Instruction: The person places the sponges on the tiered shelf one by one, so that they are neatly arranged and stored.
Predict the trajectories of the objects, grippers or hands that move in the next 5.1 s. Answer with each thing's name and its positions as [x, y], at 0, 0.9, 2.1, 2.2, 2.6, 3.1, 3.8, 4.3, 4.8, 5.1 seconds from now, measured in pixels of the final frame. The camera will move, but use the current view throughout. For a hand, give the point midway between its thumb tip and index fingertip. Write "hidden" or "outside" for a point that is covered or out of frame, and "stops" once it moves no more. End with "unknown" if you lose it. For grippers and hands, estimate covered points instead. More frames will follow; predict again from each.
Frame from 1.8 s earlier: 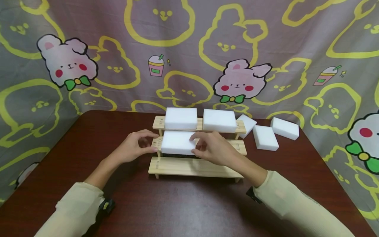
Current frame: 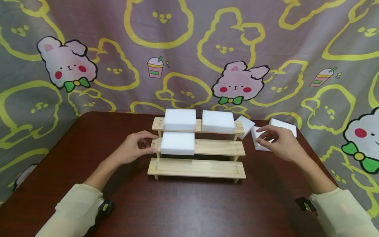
right hand: [257, 138] [265, 143] [269, 145] [269, 145] [272, 141] [275, 139] [273, 138] [275, 139] [277, 137] [279, 137]

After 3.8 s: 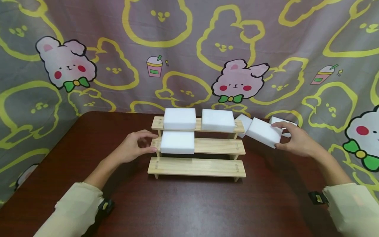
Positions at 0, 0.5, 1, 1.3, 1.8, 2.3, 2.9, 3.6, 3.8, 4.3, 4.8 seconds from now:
white rectangular sponge: [264, 132] [265, 131] [266, 131] [268, 134] [268, 137] [262, 143] [246, 150] [232, 148] [228, 148] [220, 147] [220, 148]
right hand: [274, 137] [275, 137] [278, 135] [280, 136] [280, 138] [273, 145] [257, 153] [244, 153] [240, 152] [231, 152] [231, 153]

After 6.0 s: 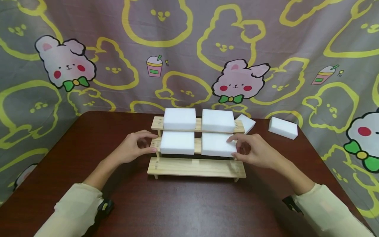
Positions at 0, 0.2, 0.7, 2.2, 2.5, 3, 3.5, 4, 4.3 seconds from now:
white rectangular sponge: [246, 124] [246, 124] [246, 124] [246, 124] [246, 125] [245, 129] [248, 131] [251, 143] [253, 144]
right hand: [231, 150] [231, 149] [231, 148] [251, 129] [249, 133] [247, 133] [251, 134] [259, 138] [261, 140]

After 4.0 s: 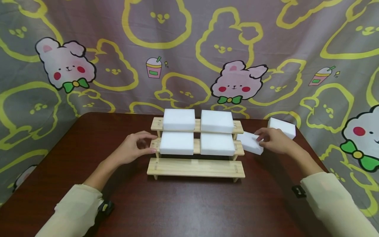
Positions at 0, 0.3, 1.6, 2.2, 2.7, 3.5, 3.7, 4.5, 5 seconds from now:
white rectangular sponge: [250, 143] [251, 144] [257, 138] [266, 136] [269, 141] [251, 154] [247, 154] [225, 161] [210, 168]
right hand: [257, 139] [259, 141] [269, 143] [279, 141] [284, 145] [266, 158] [261, 158] [238, 166] [223, 173]

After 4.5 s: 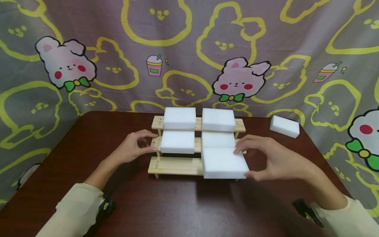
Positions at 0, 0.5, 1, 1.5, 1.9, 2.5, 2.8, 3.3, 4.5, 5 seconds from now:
white rectangular sponge: [225, 163] [210, 169] [198, 173] [189, 175] [186, 173] [186, 171] [184, 169] [180, 166] [177, 164] [176, 164]
right hand: [239, 165] [224, 173] [212, 177] [203, 179] [199, 178] [199, 177] [197, 175] [193, 173] [189, 168] [205, 166]

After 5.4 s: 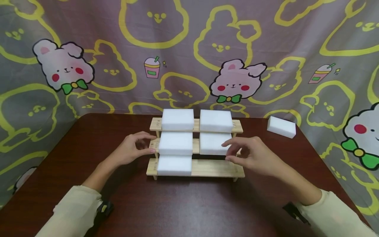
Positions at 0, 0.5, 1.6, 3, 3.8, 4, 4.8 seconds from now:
white rectangular sponge: [281, 127] [281, 127] [281, 127] [280, 127] [273, 132] stops
right hand: [224, 155] [243, 144] [265, 133] [285, 130] [277, 132] [281, 131] [280, 137]

